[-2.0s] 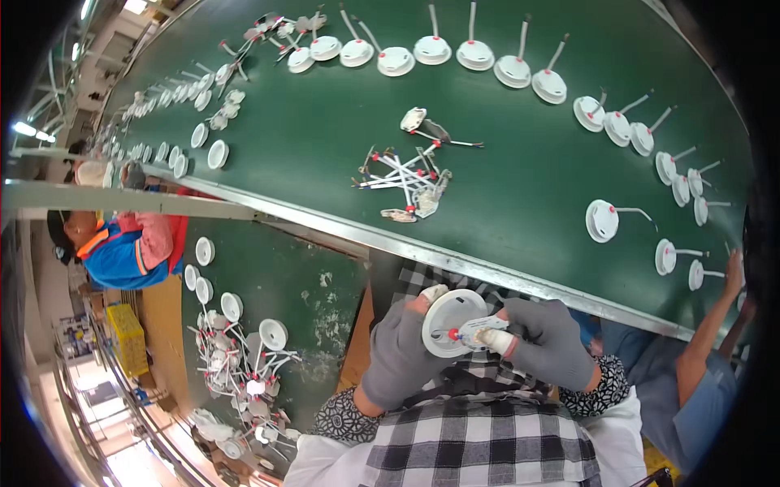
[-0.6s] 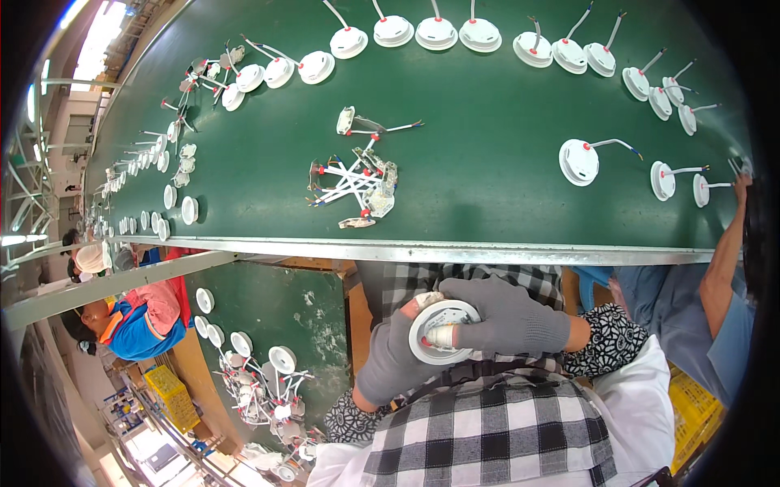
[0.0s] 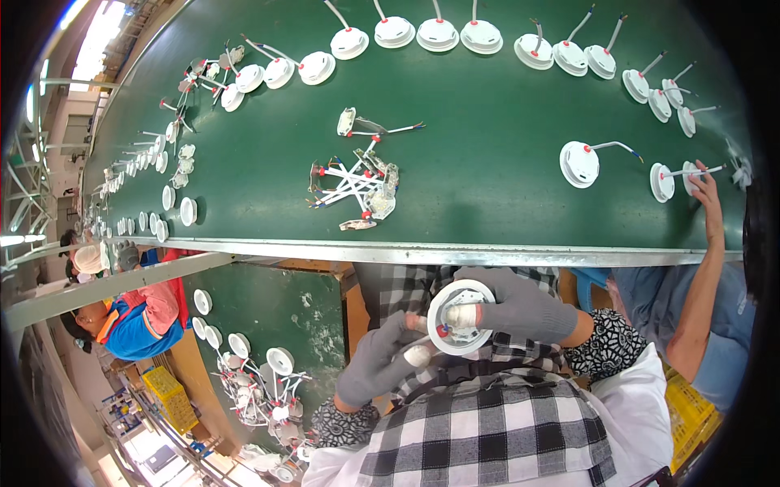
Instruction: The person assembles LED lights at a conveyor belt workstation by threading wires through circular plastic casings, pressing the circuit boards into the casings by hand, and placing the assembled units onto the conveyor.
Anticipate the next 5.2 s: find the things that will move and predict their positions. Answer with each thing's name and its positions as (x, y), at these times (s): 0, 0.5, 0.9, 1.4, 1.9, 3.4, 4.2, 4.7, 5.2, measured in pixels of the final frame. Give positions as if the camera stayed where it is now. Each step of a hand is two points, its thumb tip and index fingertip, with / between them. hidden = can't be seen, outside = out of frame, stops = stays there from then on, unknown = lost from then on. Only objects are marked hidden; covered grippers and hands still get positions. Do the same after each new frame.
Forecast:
round white plastic casing: (462, 317) (470, 315) (481, 314) (477, 307) (477, 343) (441, 373) (430, 373) (431, 358) (429, 367)
LED circuit board with wire: (463, 317) (478, 308) hidden hidden hidden (436, 375) (425, 372) (429, 360) (424, 368)
left hand: (426, 355)/(427, 328) (456, 345)/(455, 336) (459, 346)/(463, 334) (455, 342)/(463, 332) (452, 368)/(455, 353) (443, 419)/(440, 336) (433, 397)/(438, 336) (418, 361)/(430, 324) (433, 400)/(438, 332)
right hand: (456, 316)/(442, 310) (466, 364)/(451, 285) (483, 361)/(449, 295) (478, 345)/(453, 288) (477, 379)/(455, 324) (473, 391)/(460, 384) (460, 364)/(445, 370) (440, 355)/(437, 343) (420, 358)/(430, 359)

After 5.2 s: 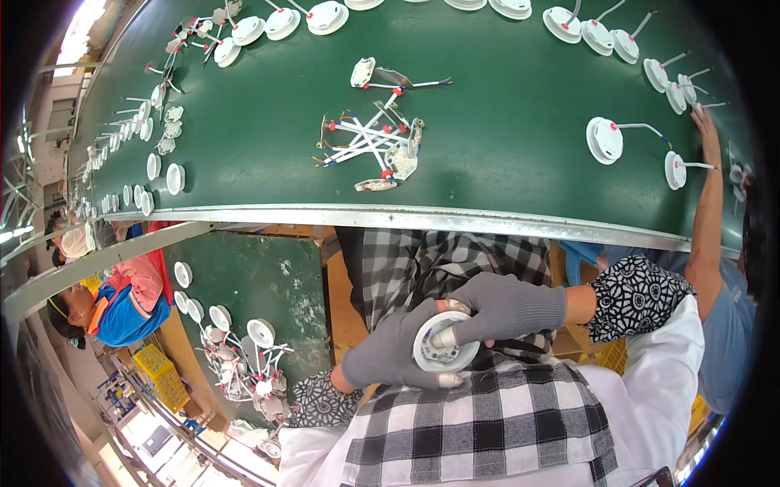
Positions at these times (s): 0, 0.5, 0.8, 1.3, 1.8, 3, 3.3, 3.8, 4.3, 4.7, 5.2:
round white plastic casing: (446, 343) (454, 350) (448, 341) (450, 339) (437, 331) (540, 79) (530, 101) stops
LED circuit board with wire: (444, 346) (451, 350) (445, 342) (447, 339) (433, 331) hidden hidden hidden hidden hidden hidden
LED circuit board with wire: (363, 72) (363, 72) (363, 72) (363, 72) (363, 72) (363, 72) (363, 72) (363, 72) (232, 109) (159, 112) (360, 219)
left hand: (454, 380)/(456, 305) (458, 388)/(467, 317) (461, 378)/(461, 307) (466, 370)/(459, 304) (455, 363)/(443, 294) (439, 198)/(419, 156) (388, 149)/(380, 125) (242, 145)/(233, 127) (264, 107)/(265, 101) (179, 114)/(169, 113) (325, 219)/(326, 200)
right hand: (443, 336)/(448, 334) (457, 348)/(465, 341) (450, 343)/(446, 326) (439, 343)/(440, 320) (435, 336)/(427, 313) (558, 98)/(545, 71) (559, 139)/(563, 107) (388, 136)/(386, 113) (386, 160)/(381, 152) (383, 160)/(381, 156) (369, 233)/(366, 216)

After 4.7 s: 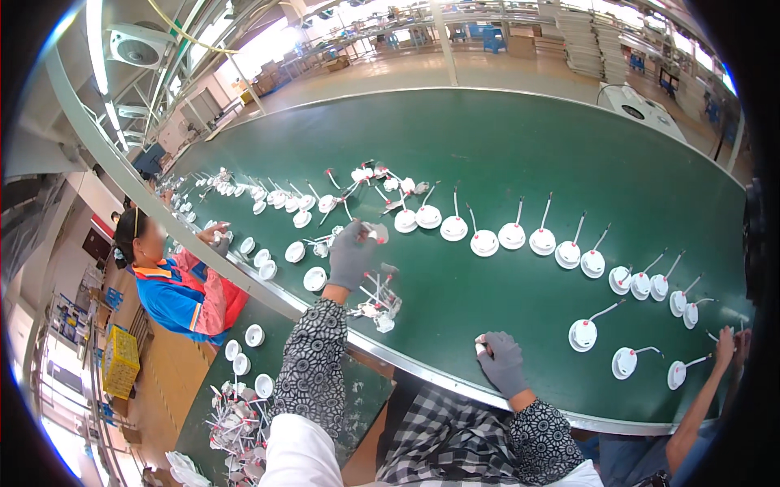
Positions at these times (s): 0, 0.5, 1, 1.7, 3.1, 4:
round white plastic casing: (314, 279) (314, 279) (314, 279) (314, 279) (345, 286) (469, 402)
LED circuit board with wire: (375, 233) (459, 375) (492, 414) (497, 398) (523, 351) (540, 389)
left hand: (377, 242)/(369, 234) (449, 363)/(453, 353) (410, 367)/(415, 351) (445, 418)/(447, 410) (330, 291)/(332, 289) (472, 428)/(466, 373)
right hand: (482, 348)/(482, 345) (465, 383)/(465, 374) (496, 403)/(487, 403) (491, 395)/(486, 402) (508, 348)/(503, 348) (523, 384)/(524, 372)

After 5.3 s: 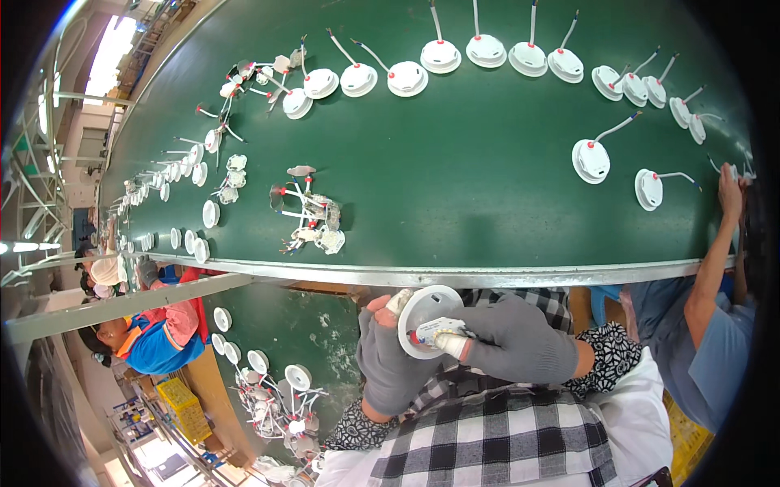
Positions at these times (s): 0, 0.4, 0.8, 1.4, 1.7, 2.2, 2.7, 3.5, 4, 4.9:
round white plastic casing: (430, 321) (430, 323) (432, 323) (457, 336) (474, 344) (476, 346) (476, 341) (442, 365) (442, 375) (439, 375)
LED circuit board with wire: (439, 331) (424, 336) (425, 330) (481, 330) hidden hidden hidden (450, 364) (446, 377) (445, 377)
left hand: (446, 327)/(410, 300) (446, 335)/(404, 302) (417, 325)/(404, 294) (447, 362)/(449, 355) (461, 372)/(464, 368) (459, 374)/(465, 363) (456, 376)/(463, 348) (439, 405)/(455, 325) (436, 411)/(458, 337) (432, 365)/(447, 333)
right hand: (453, 347)/(429, 325) (440, 351)/(425, 326) (428, 370)/(424, 283) (467, 374)/(451, 310) (486, 380)/(461, 324) (487, 381)/(463, 323) (487, 371)/(466, 314) (495, 370)/(469, 367) (487, 396)/(462, 388) (456, 359)/(422, 345)

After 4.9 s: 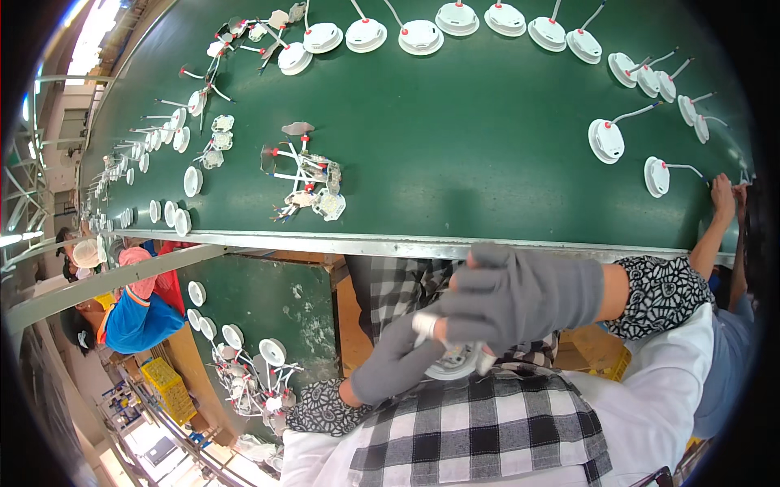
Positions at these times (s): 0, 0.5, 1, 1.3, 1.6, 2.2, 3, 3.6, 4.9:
round white plastic casing: (451, 356) (442, 328) (436, 319) (434, 306) (433, 304) (417, 304) (513, 116) stops
LED circuit board with wire: (453, 358) (436, 328) (431, 320) (432, 305) (432, 302) (421, 298) hidden hidden hidden
round white plastic casing: (193, 181) (193, 181) (193, 181) (193, 181) (193, 181) (193, 181) (193, 181) (193, 181) (213, 185)
LED circuit board with wire: hidden hidden hidden hidden hidden hidden (266, 161) (349, 162) (497, 169)
left hand: (440, 344)/(455, 309) (452, 374)/(444, 290) (450, 363)/(439, 285) (442, 351)/(432, 280) (439, 342)/(416, 268) (443, 337)/(407, 259) (286, 186)/(288, 174) (302, 222)/(308, 214) (205, 201)/(208, 199)
right hand: (468, 338)/(434, 322) (446, 328)/(434, 319) (436, 325)/(430, 320) (439, 311)/(431, 305) (441, 307)/(427, 298) (433, 297)/(411, 270) (559, 161)/(558, 124) (401, 200)/(398, 175) (496, 146)/(485, 160)

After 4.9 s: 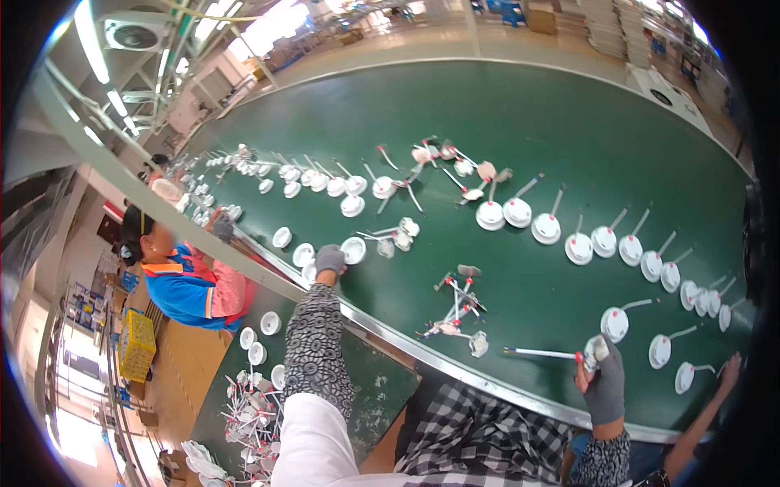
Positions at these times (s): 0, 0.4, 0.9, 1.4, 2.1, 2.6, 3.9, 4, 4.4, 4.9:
round white plastic casing: (352, 251) (487, 368) (526, 402) (474, 397) (485, 415) (482, 420) (491, 414) (499, 420) (511, 430) (499, 433)
LED circuit board with wire: (595, 353) (557, 341) (560, 395) (583, 420) (506, 425) (486, 423) (498, 418) hidden hidden hidden
left hand: (336, 257)/(337, 256) (467, 352)/(487, 331) (522, 434)/(521, 377) (478, 421)/(467, 373) (477, 434)/(485, 389) (478, 441)/(490, 391) (467, 433)/(475, 421) (472, 439)/(481, 426) (484, 448)/(485, 437) (472, 452)/(477, 442)
right hand: (600, 339)/(590, 345) (563, 338)/(551, 333) (546, 397)/(552, 387) (590, 423)/(575, 419) (514, 430)/(511, 424) (493, 437)/(501, 410) (480, 446)/(496, 393) (489, 447)/(495, 399) (501, 457)/(495, 413) (492, 462)/(489, 412)

